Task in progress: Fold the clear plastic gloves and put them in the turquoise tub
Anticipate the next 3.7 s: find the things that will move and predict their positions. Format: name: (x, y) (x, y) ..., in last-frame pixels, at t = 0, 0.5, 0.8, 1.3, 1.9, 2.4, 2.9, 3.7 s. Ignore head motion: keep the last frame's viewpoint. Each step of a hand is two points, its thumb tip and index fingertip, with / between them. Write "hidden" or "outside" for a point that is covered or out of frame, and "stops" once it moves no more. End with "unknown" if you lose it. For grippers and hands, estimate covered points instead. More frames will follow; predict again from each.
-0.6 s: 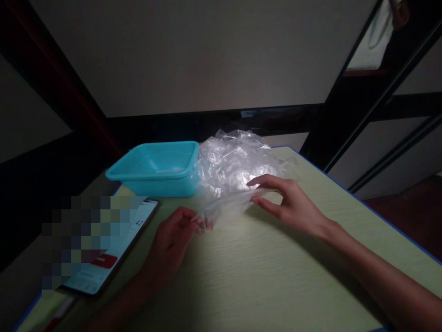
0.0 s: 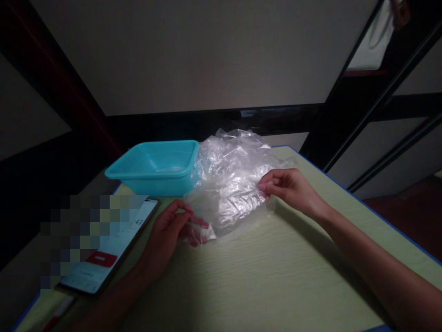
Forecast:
clear plastic glove: (228, 207) (234, 240) (239, 265) (242, 266) (240, 265) (242, 259) (242, 260) (250, 269)
right hand: (257, 187)/(262, 188) (285, 161)/(293, 163) (270, 173)/(277, 157) (251, 189)/(244, 186) (247, 189)/(244, 189) (241, 164)/(233, 145) (243, 153)/(239, 143) (264, 197)/(244, 204)

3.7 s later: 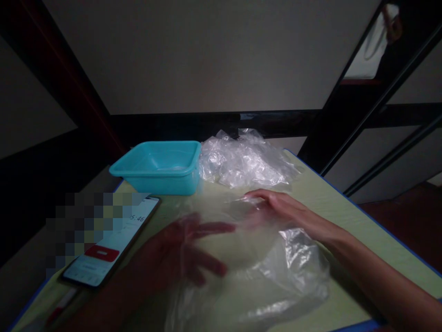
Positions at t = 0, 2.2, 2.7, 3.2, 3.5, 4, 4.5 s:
clear plastic glove: (249, 263) (255, 259) (238, 236) (233, 230) (235, 231) (236, 231) (234, 242)
right hand: (263, 196)/(243, 203) (263, 188)/(261, 177) (261, 193)/(262, 180) (266, 201)/(260, 186) (268, 202)/(260, 188) (269, 202)/(261, 187) (259, 205)/(248, 197)

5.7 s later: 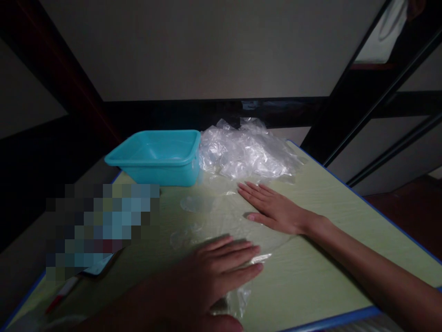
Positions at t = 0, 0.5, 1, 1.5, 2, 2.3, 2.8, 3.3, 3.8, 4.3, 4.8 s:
clear plastic glove: (229, 232) (237, 245) (242, 245) (240, 249) (240, 252) (234, 255) (237, 255) (237, 252) (241, 248) (237, 246) (237, 249)
left hand: (244, 329)/(262, 267) (217, 235)/(214, 206) (220, 240)/(217, 205) (223, 240)/(216, 207) (220, 227)/(217, 203) (216, 223)/(215, 201) (214, 224)/(212, 200) unknown
right hand: (246, 220)/(236, 191) (255, 234)/(241, 198) (257, 203)/(253, 178) (240, 237)/(229, 200) (243, 250)/(231, 203) (221, 252)/(215, 203) (237, 245)/(232, 200) (256, 234)/(255, 194) (261, 223)/(260, 186) (225, 284)/(214, 218) (235, 281)/(225, 216)

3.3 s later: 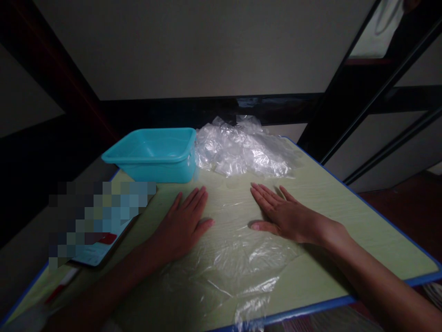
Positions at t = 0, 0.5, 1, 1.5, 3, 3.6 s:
right hand: (249, 227)/(249, 190) (254, 217)/(255, 183) (217, 273)/(209, 213) (227, 271)/(220, 212) (245, 218)/(241, 187) (216, 273)/(215, 210)

